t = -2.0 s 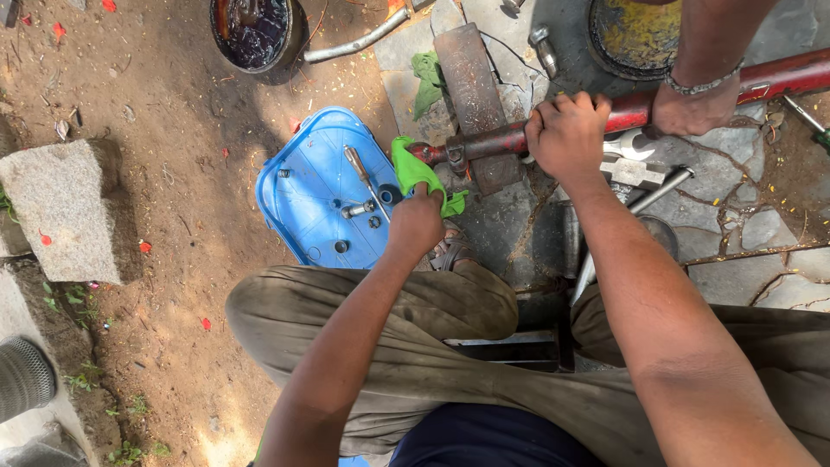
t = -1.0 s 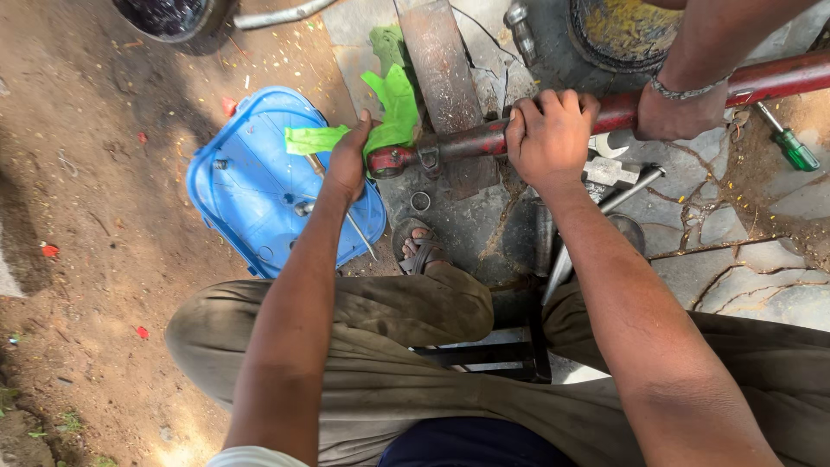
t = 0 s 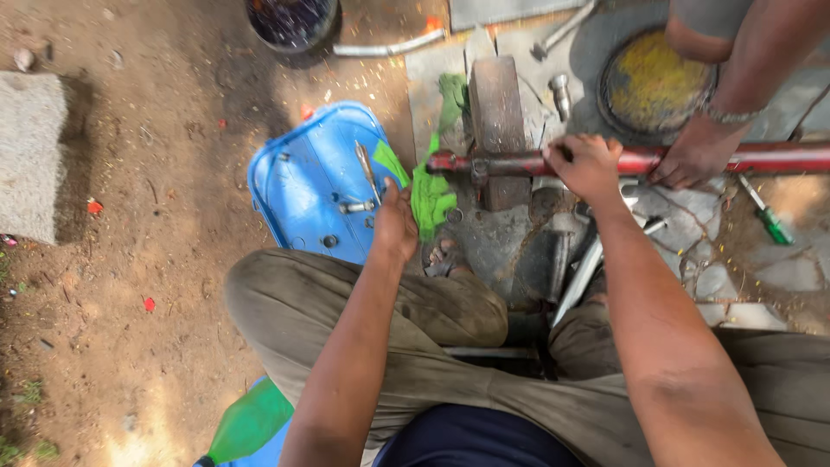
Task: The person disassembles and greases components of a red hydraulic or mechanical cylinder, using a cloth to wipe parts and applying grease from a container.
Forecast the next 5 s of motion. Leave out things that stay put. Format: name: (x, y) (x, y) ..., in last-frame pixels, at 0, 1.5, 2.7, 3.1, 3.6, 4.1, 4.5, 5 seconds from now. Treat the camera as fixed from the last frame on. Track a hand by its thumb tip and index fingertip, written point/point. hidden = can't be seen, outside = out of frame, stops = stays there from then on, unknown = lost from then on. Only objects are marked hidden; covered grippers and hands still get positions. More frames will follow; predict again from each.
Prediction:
bright green cloth: (428, 197) hidden (527, 299) stops
long red metal rod with socket end: (635, 160) (714, 141) stops
steel ball stud: (354, 206) (354, 206) (248, 305) (493, 352) (512, 349) (495, 335) (173, 252) (309, 213)
steel castle nut: (370, 205) (370, 205) (266, 279) (521, 330) (541, 333) (526, 316) (144, 224) (329, 178)
left hand: (388, 177)/(424, 180) (298, 261)/(302, 258) (282, 313)/(272, 286) (511, 355)/(507, 319) (528, 353)/(517, 322) (526, 350)/(514, 333) (213, 231)/(208, 215) (344, 215)/(307, 197)
right hand: (549, 154)/(555, 150) (524, 271)/(530, 259) (569, 336)/(566, 292) (522, 332)/(501, 290) (559, 348)/(542, 313) (545, 337)/(554, 327) (510, 276)/(521, 269) (423, 261)/(423, 244)

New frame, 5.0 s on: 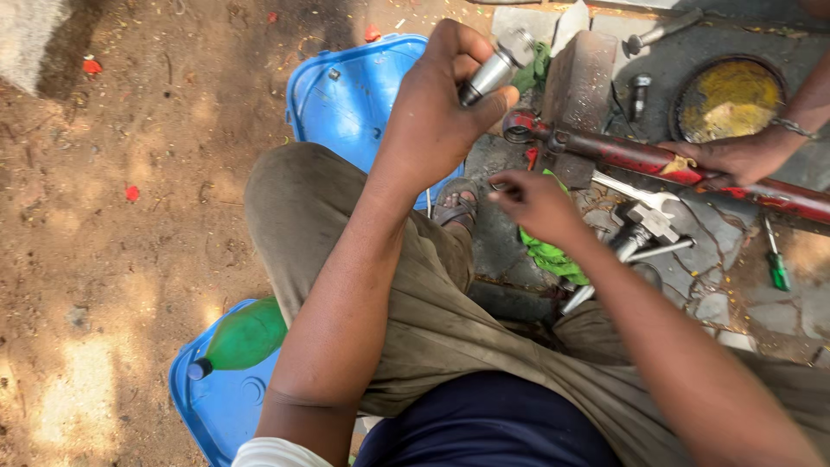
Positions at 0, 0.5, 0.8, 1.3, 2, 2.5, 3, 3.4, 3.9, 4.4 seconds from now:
steel ball stud: (485, 78) (593, 214) (593, 213) (589, 222) (591, 225) (590, 230) (523, 67) outside (588, 140) (691, 269)
steel castle nut: (516, 48) (624, 227) (617, 225) (620, 235) (623, 236) (630, 245) (527, 227) (445, 179) (431, 168) (416, 156)
left hand: (509, 96)/(481, 63) (620, 233)/(607, 207) (615, 217)/(599, 204) (607, 218)/(592, 208) (608, 216)/(592, 211) (607, 220)/(592, 215) (530, 47)/(506, 54) outside (640, 96)/(615, 80) outside
right hand: (491, 197)/(491, 181) (641, 197)/(607, 229) (634, 229)/(619, 209) (634, 266)/(625, 230) (633, 261)/(645, 203) (624, 262)/(619, 229) (524, 242)/(521, 222) (437, 189)/(442, 174) (564, 158)/(558, 163) (706, 285)/(706, 302)

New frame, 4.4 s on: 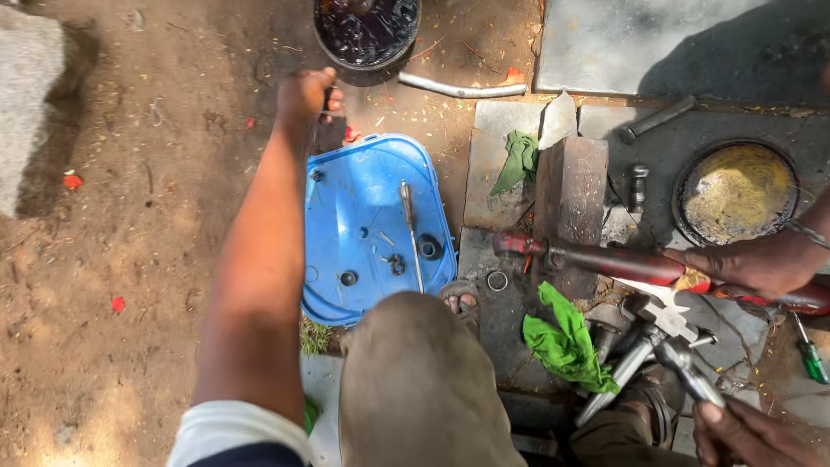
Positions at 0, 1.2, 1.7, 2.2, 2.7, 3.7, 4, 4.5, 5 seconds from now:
steel ball stud: (691, 374) (655, 384) (659, 197) (605, 144) (619, 144) hidden hidden hidden hidden
round tin of dark grease: (367, 29) (524, 53) (526, 83) stops
left hand: (332, 67)/(335, 78) (491, 78)/(484, 84) (505, 95)/(505, 85) (570, 56)/(577, 31) (514, 68)/(530, 65) (601, 64)/(607, 64) (597, 65)/(607, 60) (598, 67)/(602, 70) (607, 60)/(612, 64)
right hand: (708, 403)/(709, 418) (658, 400)/(671, 429) (689, 203)/(682, 231) (616, 144)/(611, 159) (627, 144)/(633, 144) (633, 120)/(636, 101) (621, 132)/(627, 109) (614, 127)/(620, 122) (597, 127)/(612, 112)

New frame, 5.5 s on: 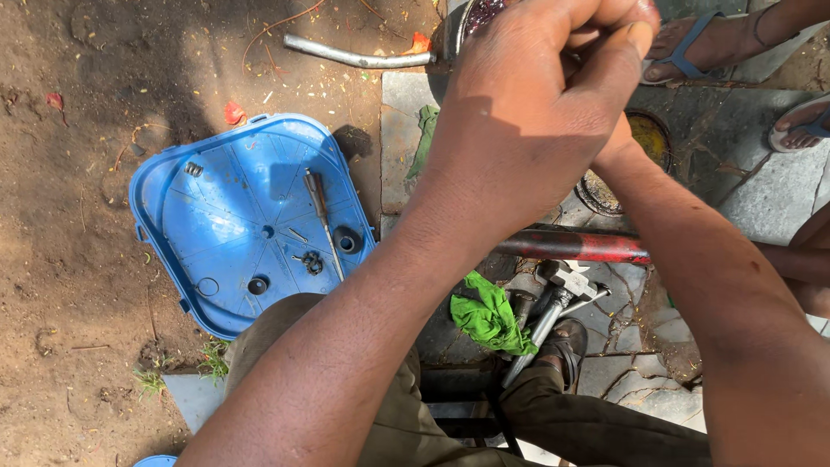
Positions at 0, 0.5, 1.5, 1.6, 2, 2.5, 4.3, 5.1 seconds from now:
long red metal rod with socket end: (558, 245) (558, 245) (558, 245) (558, 245) (558, 245) (558, 245) (558, 245) (583, 234)
steel ball stud: hidden hidden hidden hidden hidden hidden (616, 233) (619, 319)
left hand: (643, 33)/(629, 49) (644, 31)/(633, 34) (652, 36)/(634, 37) (646, 41)/(632, 37) (657, 33)/(646, 23) (663, 35)/(643, 25) unknown
right hand: (535, 86)/(525, 72) (581, 107)/(598, 87) (591, 89)/(579, 75) (597, 99)/(581, 87) (628, 99)/(607, 81) (593, 63)/(572, 41) (601, 260)/(598, 237) (597, 341)/(596, 323)

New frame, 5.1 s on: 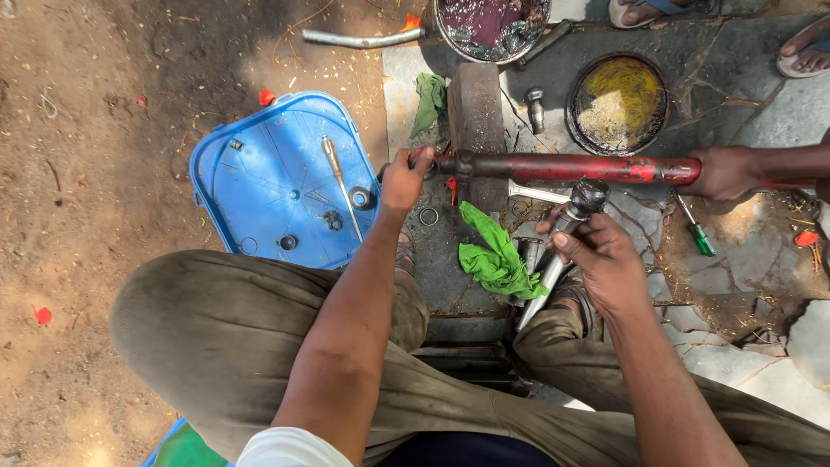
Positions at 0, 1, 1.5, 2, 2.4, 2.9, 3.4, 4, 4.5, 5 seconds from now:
long red metal rod with socket end: (564, 167) (522, 169) (526, 157) (557, 146) (546, 146) (514, 145) (516, 137) (545, 150) stops
steel ball stud: (577, 210) (475, 182) (501, 197) (521, 199) (511, 182) (435, 137) (412, 136) (410, 148) (410, 147) (401, 147)
left hand: (434, 147)/(420, 152) (439, 156)/(422, 157) (429, 153)/(411, 136) (415, 136)/(410, 128) (431, 117)/(436, 135) (385, 98)/(391, 129) (371, 128)/(382, 137) (418, 166)/(413, 154) (411, 161)/(407, 141) (376, 148)/(377, 121)
right hand: (559, 235)/(557, 219) (471, 194)/(470, 182) (480, 203)/(484, 192) (494, 200)/(485, 203) (500, 193)/(501, 179) (437, 151)/(438, 135) (426, 163)/(435, 112) (486, 158)/(504, 126) (489, 155)/(508, 124) (495, 153)/(515, 123)

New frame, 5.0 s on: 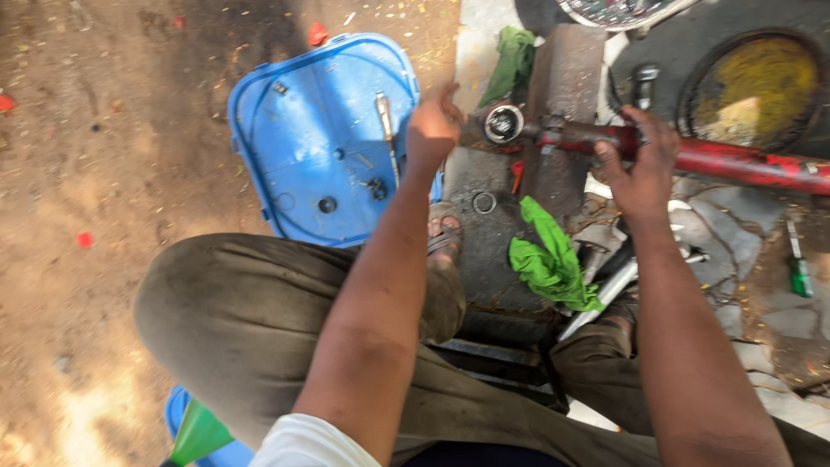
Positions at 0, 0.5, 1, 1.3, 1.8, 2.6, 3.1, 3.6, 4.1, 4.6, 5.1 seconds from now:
long red metal rod with socket end: (668, 152) (608, 133) (605, 121) (651, 149) (641, 145) (636, 123) (636, 123) (636, 123) (636, 123) (627, 124) (636, 130)
small dark metal cup: (327, 204) (313, 205) (300, 206) (314, 196) (308, 191) (541, 75) outside (546, 93) (483, 119) (483, 118) (486, 129)
right hand: (594, 145)/(627, 112) (599, 146)/(623, 114) (599, 132)/(618, 103) (599, 138)/(623, 105) (584, 143)/(609, 106) (537, 74)/(542, 59) (612, 5)/outside (559, 87)/(557, 77) (493, 150)/(487, 121) (502, 124)/(509, 108) (501, 126)/(518, 121)

